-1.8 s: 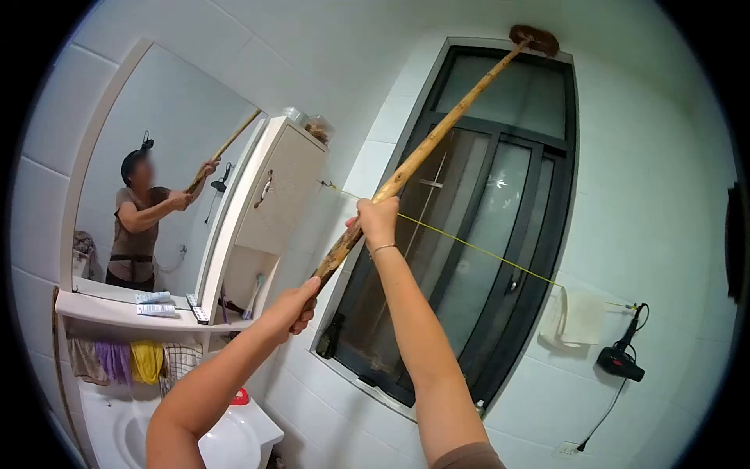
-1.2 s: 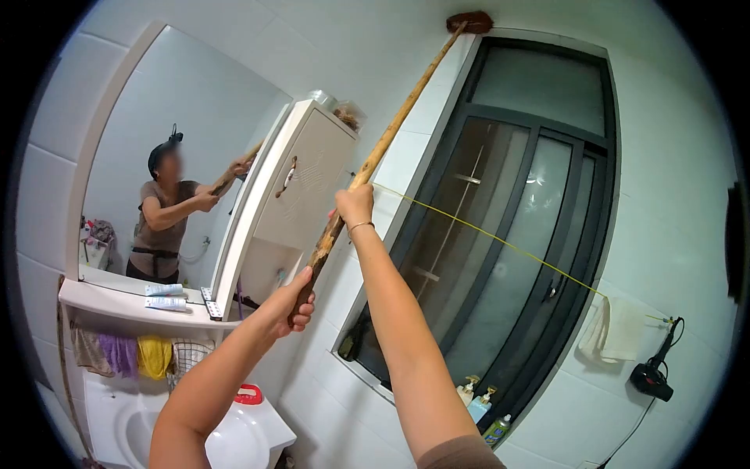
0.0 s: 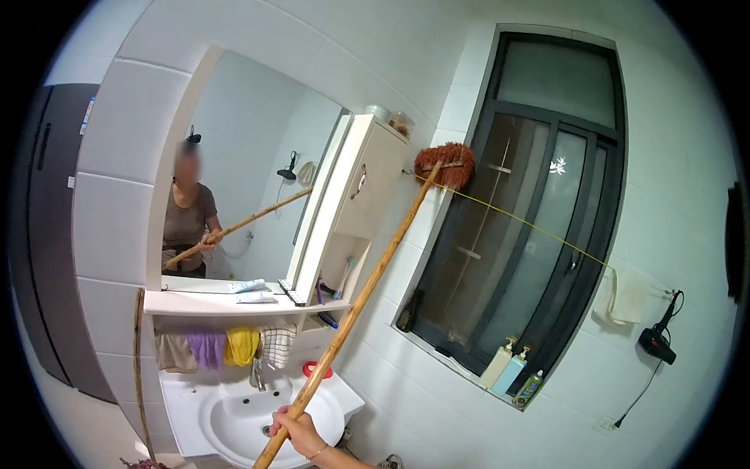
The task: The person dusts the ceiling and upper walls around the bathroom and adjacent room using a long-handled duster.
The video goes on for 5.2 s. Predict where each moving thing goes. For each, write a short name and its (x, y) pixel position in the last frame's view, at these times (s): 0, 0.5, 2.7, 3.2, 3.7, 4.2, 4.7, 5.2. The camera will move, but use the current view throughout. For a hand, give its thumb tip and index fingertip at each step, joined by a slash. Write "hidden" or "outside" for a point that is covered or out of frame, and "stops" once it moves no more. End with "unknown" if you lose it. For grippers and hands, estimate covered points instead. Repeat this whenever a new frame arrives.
long wooden-handled mop with reddish-brown head: (387, 233) (379, 234) hidden hidden hidden (459, 179) (486, 183) (530, 191)

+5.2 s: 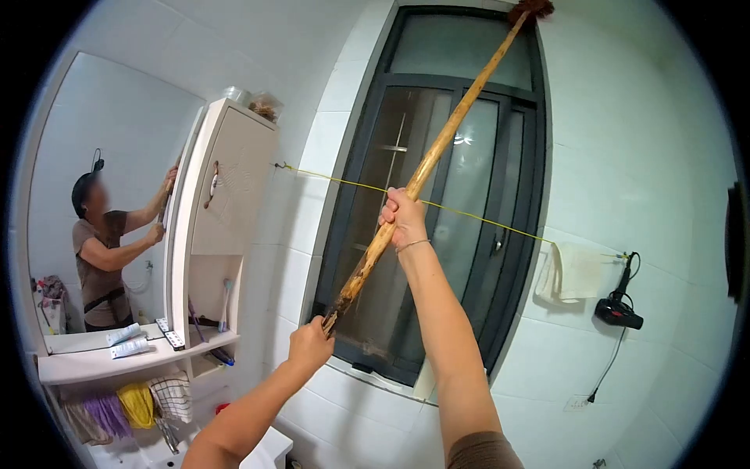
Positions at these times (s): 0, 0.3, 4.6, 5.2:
long wooden-handled mop with reddish-brown head: (431, 158) (436, 164) (147, 172) (251, 86)
left hand: (331, 335)/(321, 329) (327, 367)/(317, 360) outside (183, 310)/(172, 310)
right hand: (388, 189)/(397, 195) (382, 213)/(391, 219) (104, 400)/(111, 384) (165, 202)/(172, 210)

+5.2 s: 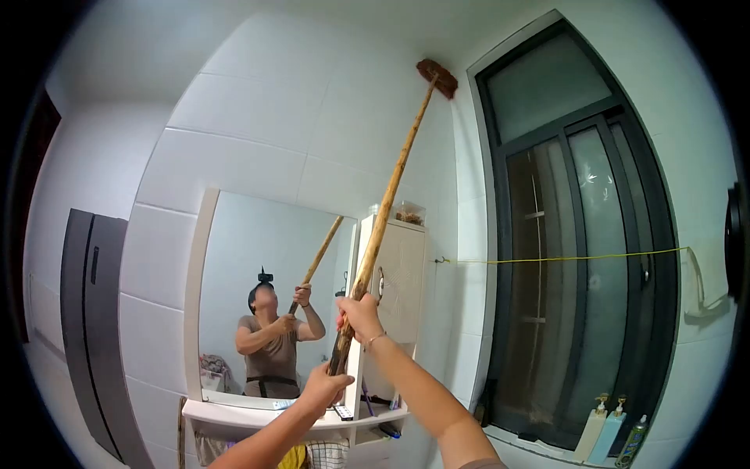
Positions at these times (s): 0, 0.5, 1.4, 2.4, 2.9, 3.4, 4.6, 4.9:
long wooden-handled mop with reddish-brown head: (386, 208) (346, 186) (250, 184) (232, 186) (180, 154) (227, 160) (201, 166) (137, 178)
left hand: (353, 377)/(344, 377) (311, 357)/(300, 356) unknown
right hand: (339, 300)/(346, 306) (298, 272)/(303, 280) (203, 302)/(208, 315) (185, 310)/(189, 325) (138, 247)/(146, 255) (180, 260)/(185, 269) (152, 218)/(159, 220) (100, 237)/(106, 242)

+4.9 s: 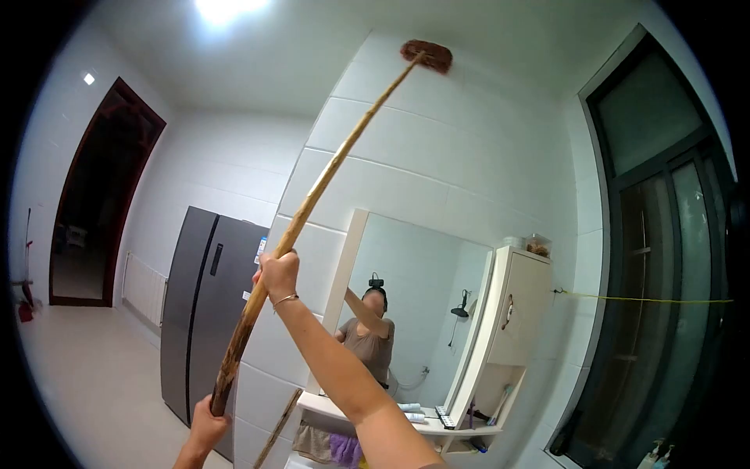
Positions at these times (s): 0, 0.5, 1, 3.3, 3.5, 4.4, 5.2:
long wooden-handled mop with reddish-brown head: (308, 205) (302, 231) (433, 246) (445, 297) (455, 284) hidden (403, 215)
left hand: (224, 416)/(220, 413) outside (330, 432)/(328, 427) (242, 463)/(235, 460) (303, 463)/(290, 463) unknown
right hand: (265, 253)/(271, 257) (256, 319)/(266, 317) (395, 293)/(396, 297) (390, 335)/(393, 338) (424, 305)/(428, 305) unknown

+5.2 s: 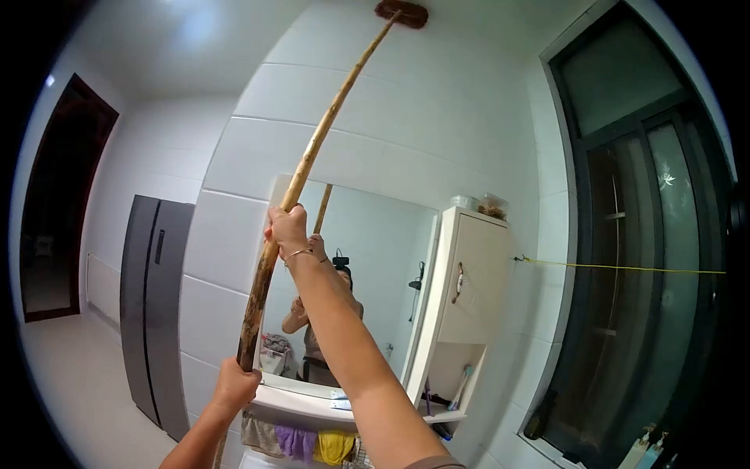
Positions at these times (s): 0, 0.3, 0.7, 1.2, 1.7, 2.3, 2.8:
long wooden-handled mop with reddish-brown head: (305, 168) (369, 178) (408, 192) (330, 201) (199, 200) (224, 189) (351, 195)
left hand: (255, 373)/(251, 377) (293, 356)/(289, 357) (308, 349)/(304, 344) (209, 414)/(206, 410) (165, 456)/(165, 456) (191, 429)/(186, 431) (247, 405)/(245, 403)
right hand: (272, 205)/(277, 210) (337, 202)/(338, 209) (380, 201)/(382, 209) (298, 222)/(307, 224) (166, 239)/(179, 236) (204, 205)/(216, 206) (327, 206)/(335, 208)

